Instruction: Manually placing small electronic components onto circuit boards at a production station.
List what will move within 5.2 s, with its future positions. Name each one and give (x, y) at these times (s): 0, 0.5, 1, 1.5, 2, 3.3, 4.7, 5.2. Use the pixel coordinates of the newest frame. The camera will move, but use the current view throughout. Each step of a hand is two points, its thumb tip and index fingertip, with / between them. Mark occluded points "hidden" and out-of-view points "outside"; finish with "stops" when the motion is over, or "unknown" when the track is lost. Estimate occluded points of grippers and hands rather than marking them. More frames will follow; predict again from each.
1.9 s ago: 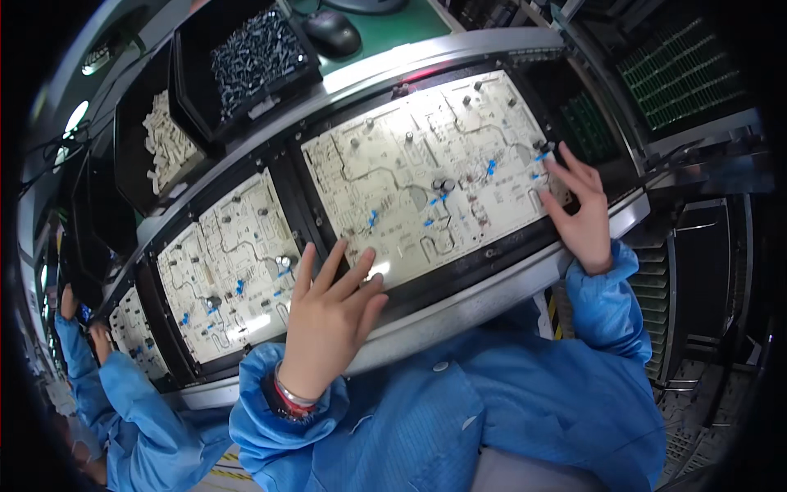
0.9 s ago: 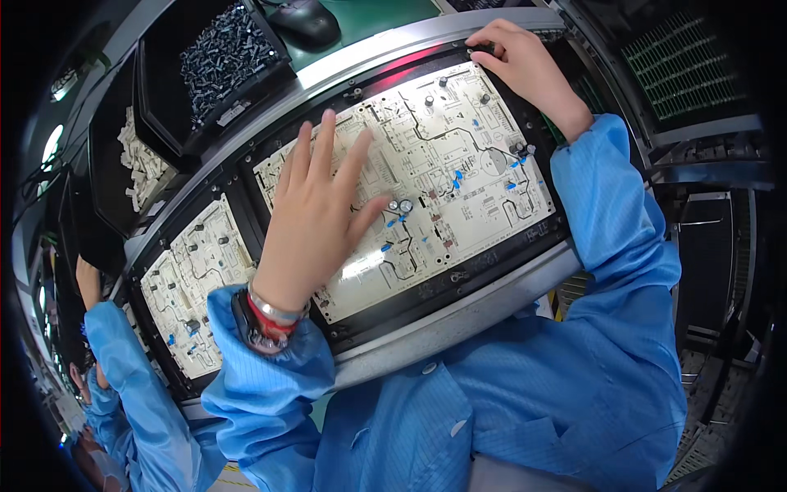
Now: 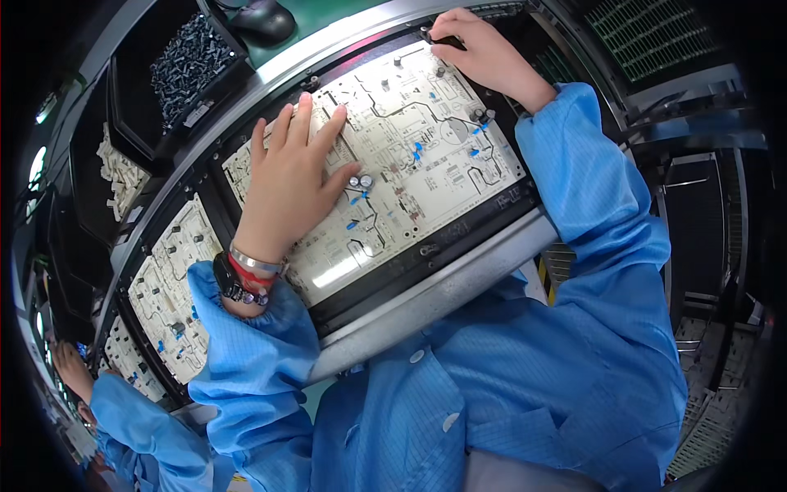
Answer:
left hand: (341, 162)/(342, 110) (322, 292)/(331, 244) (307, 330)/(319, 277) (313, 327)/(309, 281) (308, 308)/(316, 277) (139, 162)/(141, 150) (151, 159)/(151, 151) (142, 159)/(144, 153)
right hand: (441, 44)/(438, 34) (451, 254)/(425, 240) (447, 229)/(424, 220) (533, 213)/(508, 184) (525, 175)/(504, 167) (199, 77)/(176, 73) (331, 237)/(321, 236) (346, 243)/(339, 242)

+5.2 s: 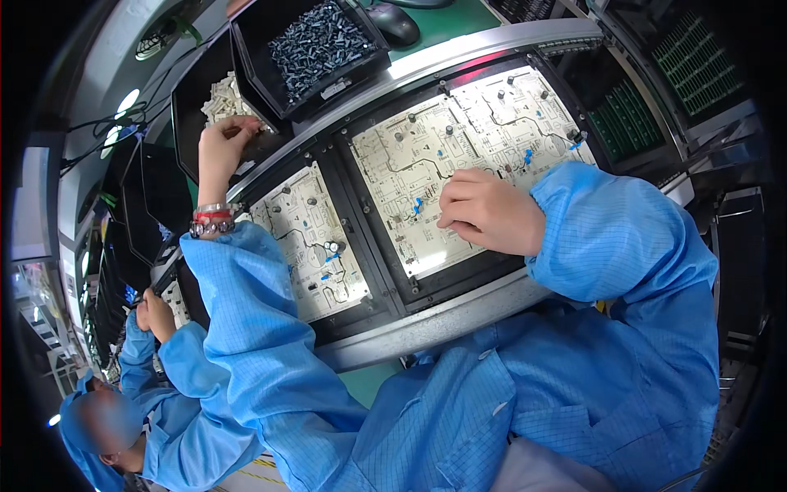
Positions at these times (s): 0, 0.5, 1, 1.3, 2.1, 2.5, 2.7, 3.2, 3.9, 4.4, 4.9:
cream circuit board panel in black carrier: (472, 165) (472, 165) (472, 165) (472, 165) (472, 165) (472, 165) (472, 165) (472, 165) (472, 165) (472, 165) (461, 185)
small white plastic connector: (263, 127) (287, 107) hidden hidden hidden hidden hidden hidden hidden hidden hidden
left hand: (253, 126)/(254, 122) (285, 117)/(286, 97) (467, 166)/(469, 135) (464, 162)/(460, 148) (465, 177)/(474, 157) (326, 141)/(338, 127) (228, 147)/(229, 141) (217, 169)/(225, 157) (203, 166)/(205, 161) unknown
right hand: (454, 230)/(449, 226) (460, 227)/(440, 223) (398, 21)/(379, 14) (311, 7)/(306, 11) (314, 72)/(304, 68) (327, 68)/(324, 69) (313, 62)/(312, 59) (531, 153)/(524, 146) (545, 193)/(539, 188) (550, 196)/(540, 189) (576, 132)/(578, 123)

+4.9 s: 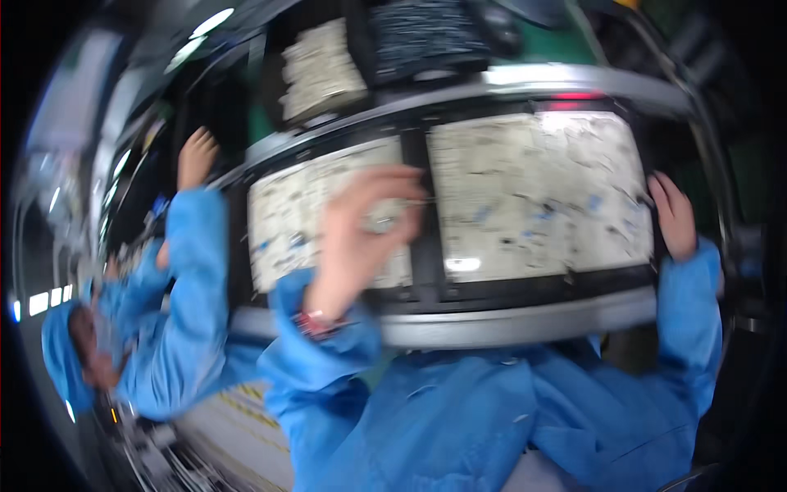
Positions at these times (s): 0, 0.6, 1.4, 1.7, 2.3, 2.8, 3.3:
cream circuit board panel in black carrier: (539, 197) (525, 194) (489, 181) stops
left hand: (402, 215)/(408, 197) (536, 247)/(554, 226) (603, 186)/(609, 163) (592, 179)/(598, 158) (590, 177)/(601, 155) (592, 179)/(602, 157) (592, 190)/(601, 172)
right hand: (650, 182)/(652, 174) (641, 188)/(632, 173) (662, 148)/(642, 168) (660, 154)/(644, 162) (655, 156)/(643, 176) (659, 157)/(654, 185) (643, 153)/(624, 168)

